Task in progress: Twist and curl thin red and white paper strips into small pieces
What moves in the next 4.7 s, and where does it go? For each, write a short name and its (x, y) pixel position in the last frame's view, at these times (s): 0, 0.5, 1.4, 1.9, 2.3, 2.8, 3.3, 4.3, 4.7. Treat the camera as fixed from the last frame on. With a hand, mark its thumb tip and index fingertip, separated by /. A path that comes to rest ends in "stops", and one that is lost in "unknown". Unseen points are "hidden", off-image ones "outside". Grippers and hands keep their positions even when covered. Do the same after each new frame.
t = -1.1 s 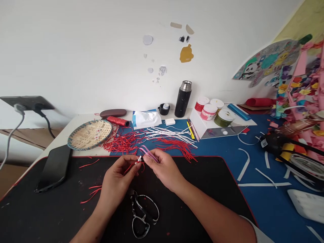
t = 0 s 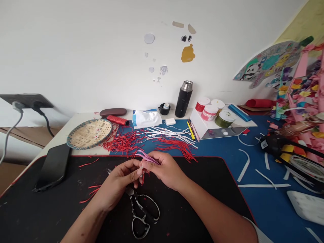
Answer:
pink tweezers: (150, 159) (152, 156) (146, 161) stops
small red and white strip piece: (142, 173) (134, 158) (133, 158) (133, 159) (134, 159) (135, 160) (134, 158) stops
left hand: (146, 169)/(146, 170) (138, 161)/(136, 158) (136, 161)/(135, 161) (137, 160)/(137, 162) (139, 161)/(138, 163) (139, 162)/(138, 164) (137, 161)/(136, 162) stops
right hand: (141, 162)/(143, 166) (144, 156)/(143, 157) (143, 161)/(139, 165) (145, 162)/(141, 164) (145, 163)/(143, 164) (145, 164)/(143, 165) (144, 163)/(143, 168) (143, 164)/(142, 171) (144, 164)/(140, 167)

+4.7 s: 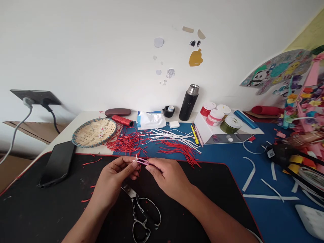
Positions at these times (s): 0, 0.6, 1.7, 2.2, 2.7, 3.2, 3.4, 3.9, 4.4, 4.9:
pink tweezers: (149, 164) (149, 164) (146, 167) (149, 166) (149, 165) (148, 168) (147, 169) (149, 179) (149, 176) (147, 168)
right hand: (147, 166)/(144, 169) (148, 166)/(144, 167) (144, 166)/(143, 180) (148, 166)/(146, 173) (149, 166)/(150, 171) (146, 169)/(149, 180) (144, 168)/(144, 181) (141, 167)/(138, 177) (141, 168)/(139, 177) (142, 168)/(141, 177)

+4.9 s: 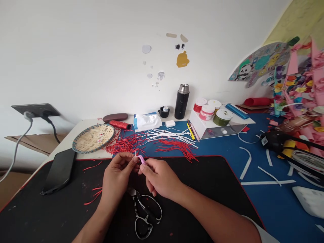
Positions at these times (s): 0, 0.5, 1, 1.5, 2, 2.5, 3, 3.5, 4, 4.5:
pink tweezers: (145, 165) (152, 157) (150, 159) (151, 159) (154, 155) (152, 158) (147, 165) (146, 163) (147, 158) (147, 158)
small red and white strip piece: (136, 156) (138, 160) (141, 162) (141, 162) (141, 162) (135, 159) (129, 158) (127, 157) (133, 158) (134, 158)
left hand: (140, 157)/(135, 158) (141, 162)/(135, 158) (143, 165)/(138, 164) (144, 164)/(139, 163) (143, 164)/(139, 163) (138, 160)/(133, 158) (131, 160)/(127, 157) (130, 158)/(125, 156) (136, 160)/(134, 153) (137, 160)/(136, 155)
right hand: (140, 165)/(140, 174) (144, 157)/(148, 164) (144, 160)/(146, 164) (144, 161)/(147, 164) (146, 154)/(149, 161) (143, 160)/(143, 163) (140, 167)/(147, 177) (143, 165)/(142, 170) (145, 158)/(141, 162) (147, 158)/(143, 161)

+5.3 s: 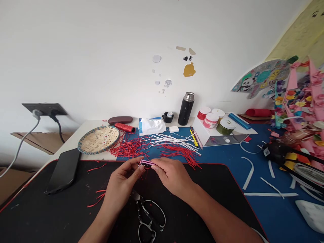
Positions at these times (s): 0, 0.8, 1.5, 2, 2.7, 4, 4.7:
small red and white strip piece: (141, 164) (142, 164) (143, 165) (142, 165) (142, 166) (147, 167) (149, 171)
left hand: (144, 166)/(144, 158) (145, 165)/(144, 158) (148, 166)/(147, 160) (148, 166)/(146, 161) (147, 166)/(145, 162) (148, 168)/(147, 166) (153, 171)/(151, 173)
right hand: (152, 166)/(148, 166) (152, 168)/(147, 168) (153, 168)/(150, 170) (152, 169)/(150, 172) (153, 171)/(153, 175) (150, 164)/(152, 169) (149, 166)/(152, 169)

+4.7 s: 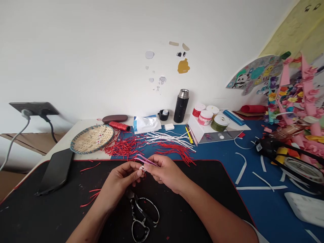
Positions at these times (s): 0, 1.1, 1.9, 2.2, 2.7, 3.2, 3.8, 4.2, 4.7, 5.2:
small red and white strip piece: (142, 169) (140, 167) (140, 165) (137, 163) (134, 161) stops
left hand: (145, 169)/(144, 171) (142, 167)/(142, 170) (142, 165)/(142, 168) (138, 163)/(138, 165) stops
right hand: (141, 165)/(145, 167) (141, 163)/(147, 169) (140, 161)/(146, 167) (144, 157)/(145, 163) (145, 160)/(142, 164) (145, 160)/(141, 163) (145, 161)/(141, 164) stops

